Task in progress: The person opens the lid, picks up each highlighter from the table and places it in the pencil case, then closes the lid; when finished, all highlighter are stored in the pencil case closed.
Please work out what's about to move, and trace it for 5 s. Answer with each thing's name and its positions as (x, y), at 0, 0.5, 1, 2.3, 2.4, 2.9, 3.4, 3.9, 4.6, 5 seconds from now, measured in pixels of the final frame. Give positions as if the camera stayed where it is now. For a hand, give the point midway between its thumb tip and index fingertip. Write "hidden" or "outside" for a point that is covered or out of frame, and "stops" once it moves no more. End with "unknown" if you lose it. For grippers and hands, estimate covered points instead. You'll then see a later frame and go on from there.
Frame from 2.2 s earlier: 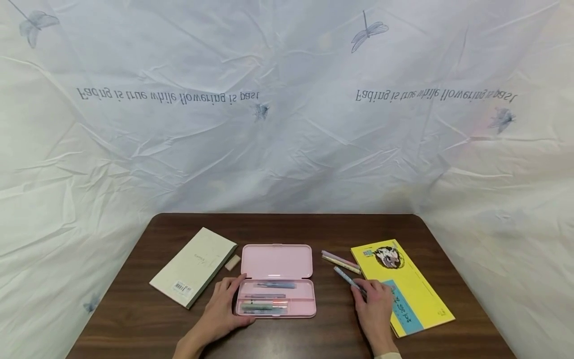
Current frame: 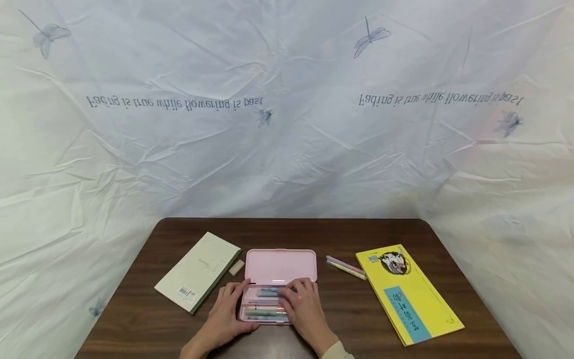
yellow highlighter: (347, 270) (347, 270) (347, 270) (346, 271) (346, 271) (346, 271) (345, 268) (327, 270) (284, 285) (277, 291)
right hand: (280, 301) (311, 282) (347, 275) (356, 278) (356, 278) (356, 278) (355, 276) (336, 279) (294, 294) (287, 298)

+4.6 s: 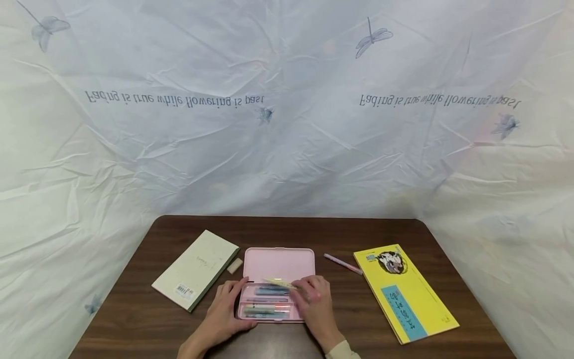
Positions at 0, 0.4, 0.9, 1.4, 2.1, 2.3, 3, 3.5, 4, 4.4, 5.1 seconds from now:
yellow highlighter: (283, 283) (276, 289) (276, 294) stops
pink highlighter: (343, 263) (343, 263) (343, 263) (343, 263) (343, 263) (343, 263) (342, 264) (342, 266) (339, 260) (317, 266) (278, 288)
right hand: (293, 292) (286, 296) (285, 299) (286, 298) (331, 275) (344, 269) (351, 270) (350, 271) (347, 268) (324, 273) (287, 295)

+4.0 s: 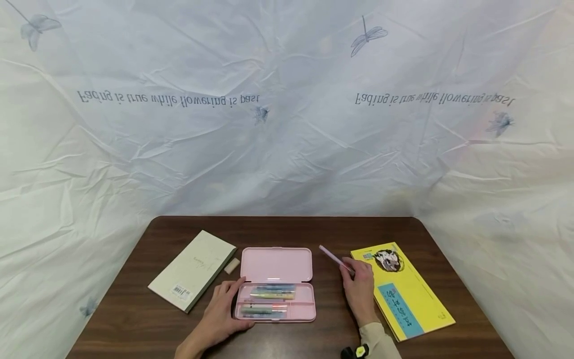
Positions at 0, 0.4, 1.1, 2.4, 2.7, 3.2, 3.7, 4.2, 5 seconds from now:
pink pencil case: (276, 284) (276, 284) (276, 284) (276, 284) (276, 284) (276, 284) (276, 285) (277, 288) (275, 300)
pink highlighter: (336, 259) (314, 265) (275, 288) (276, 297) (276, 299) (276, 299) (276, 299) (276, 299) hidden
right hand: (344, 266) (321, 273) (284, 294) (285, 294) (304, 276) (315, 261) (312, 259) (316, 267) (308, 294)

